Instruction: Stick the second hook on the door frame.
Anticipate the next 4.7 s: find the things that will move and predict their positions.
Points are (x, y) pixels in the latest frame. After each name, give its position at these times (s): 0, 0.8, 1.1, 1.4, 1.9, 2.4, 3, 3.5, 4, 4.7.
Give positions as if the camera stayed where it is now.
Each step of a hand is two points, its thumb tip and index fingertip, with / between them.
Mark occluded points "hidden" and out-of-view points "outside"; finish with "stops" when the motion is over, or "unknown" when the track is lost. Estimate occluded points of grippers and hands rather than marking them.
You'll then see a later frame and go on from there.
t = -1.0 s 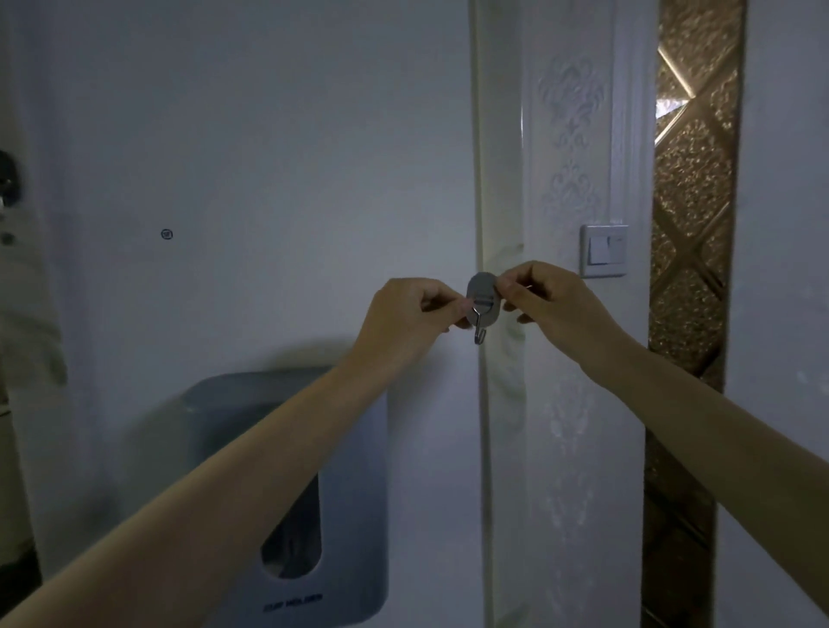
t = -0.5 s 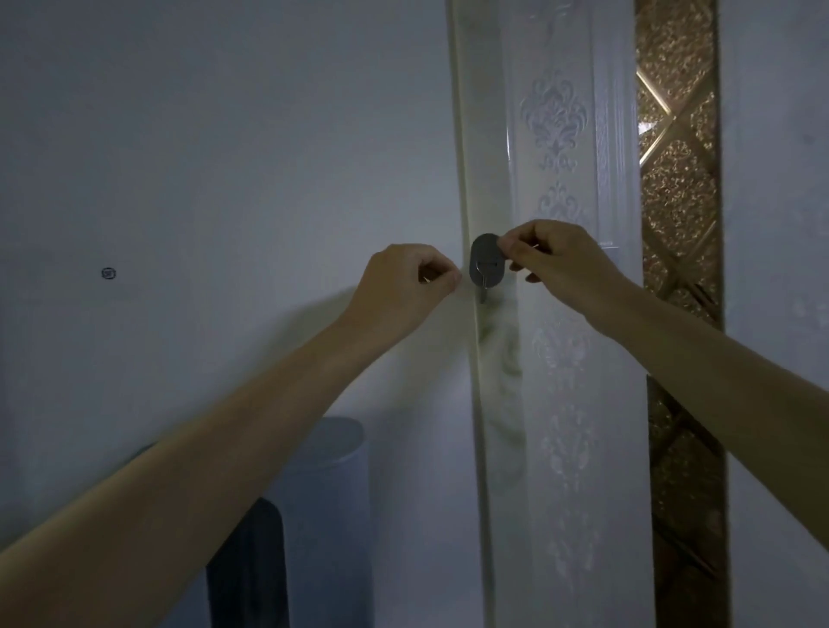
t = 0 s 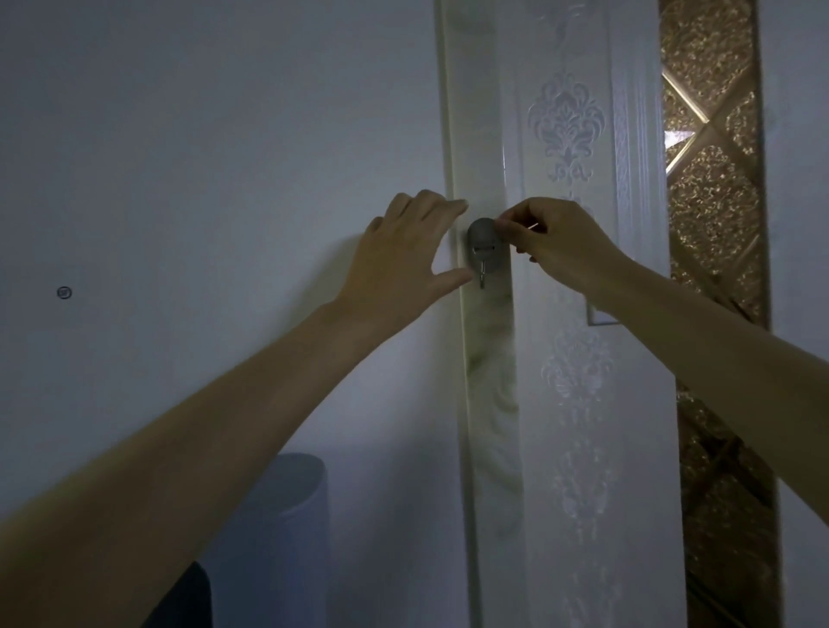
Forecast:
left hand: (472, 268)/(461, 199) (481, 259)/(473, 209) (482, 259)/(474, 205) (481, 258)/(478, 204) (480, 257)/(478, 204) (480, 258)/(478, 205) (479, 256)/(478, 205) (479, 254)/(478, 207) (477, 248)/(474, 206) (460, 256)/(462, 205)
right hand: (493, 216)/(490, 223) (493, 209)/(493, 217) (493, 210)/(495, 217) (495, 211)/(499, 218) (498, 212)/(498, 218) (499, 213)/(500, 218) (497, 243)/(499, 219) (495, 247)/(487, 216) (495, 249)/(488, 214) (502, 255)/(497, 214)

